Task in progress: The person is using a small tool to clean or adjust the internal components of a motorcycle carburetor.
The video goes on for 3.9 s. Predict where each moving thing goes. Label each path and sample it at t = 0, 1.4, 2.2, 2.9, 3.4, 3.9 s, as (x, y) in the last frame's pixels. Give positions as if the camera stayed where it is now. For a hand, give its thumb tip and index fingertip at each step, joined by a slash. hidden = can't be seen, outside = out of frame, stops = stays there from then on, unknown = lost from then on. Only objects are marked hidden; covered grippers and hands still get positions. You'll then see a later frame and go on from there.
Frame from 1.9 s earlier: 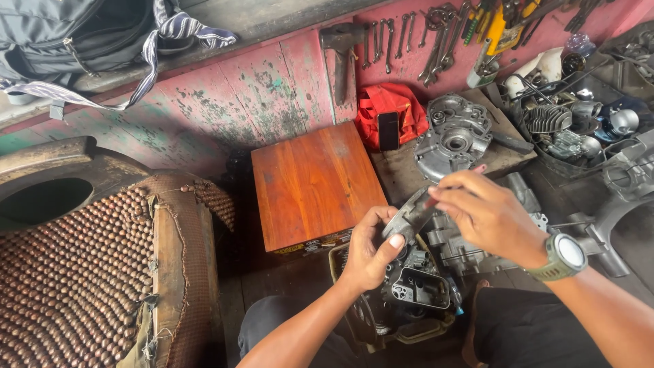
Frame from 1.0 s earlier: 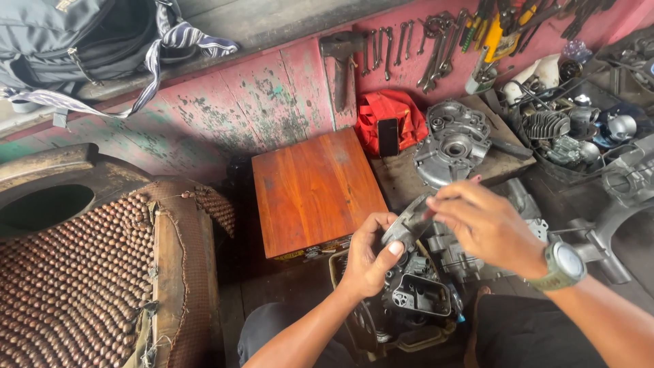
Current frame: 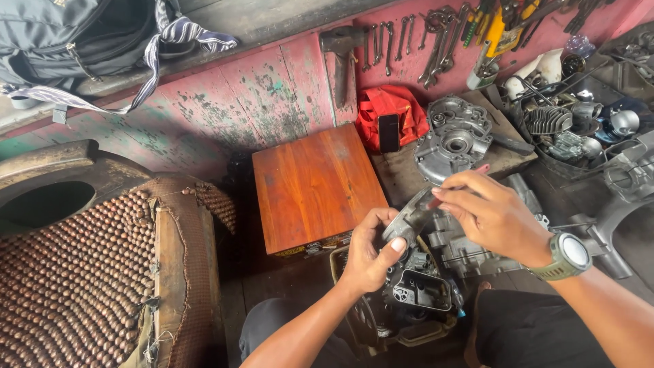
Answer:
thin red-handled tool: (459, 187) (457, 187) (458, 186) (445, 200) (446, 202) (450, 196)
right hand: (446, 204)/(438, 193) (443, 204)/(436, 194) (447, 202)/(437, 193) (437, 215)/(423, 211) (432, 220)/(428, 220) (435, 216)/(432, 216)

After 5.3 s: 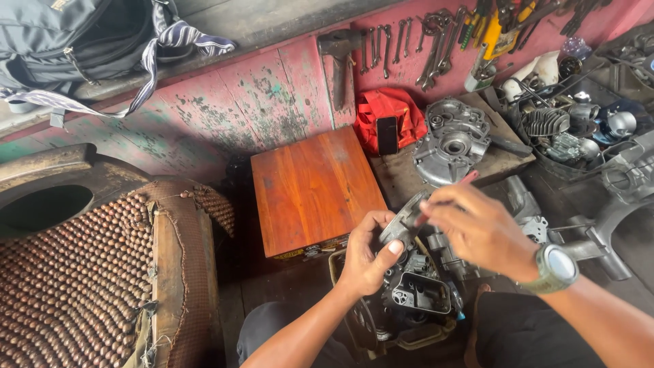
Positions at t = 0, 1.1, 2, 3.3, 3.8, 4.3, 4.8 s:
right hand: (432, 219)/(427, 220) (431, 218)/(428, 217) (428, 222)/(422, 221) (433, 210)/(430, 210) (439, 209)/(435, 205) (436, 217)/(430, 215) (434, 217)/(430, 217)

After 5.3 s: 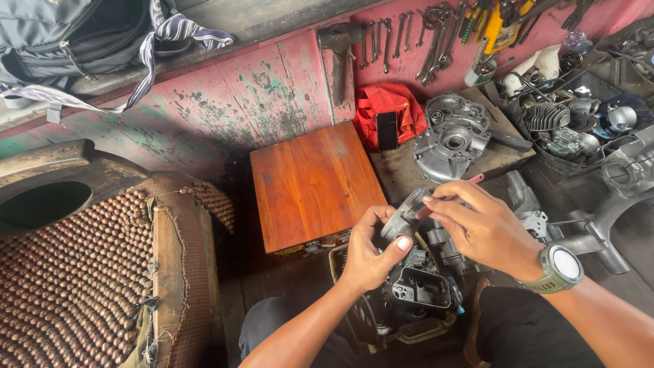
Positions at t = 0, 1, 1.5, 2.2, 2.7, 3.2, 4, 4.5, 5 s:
right hand: (435, 212)/(432, 211) (436, 209)/(435, 210) (435, 211)/(430, 211) (431, 219)/(427, 216) (435, 211)/(431, 212) (442, 202)/(439, 204) (439, 200)/(434, 198) stops

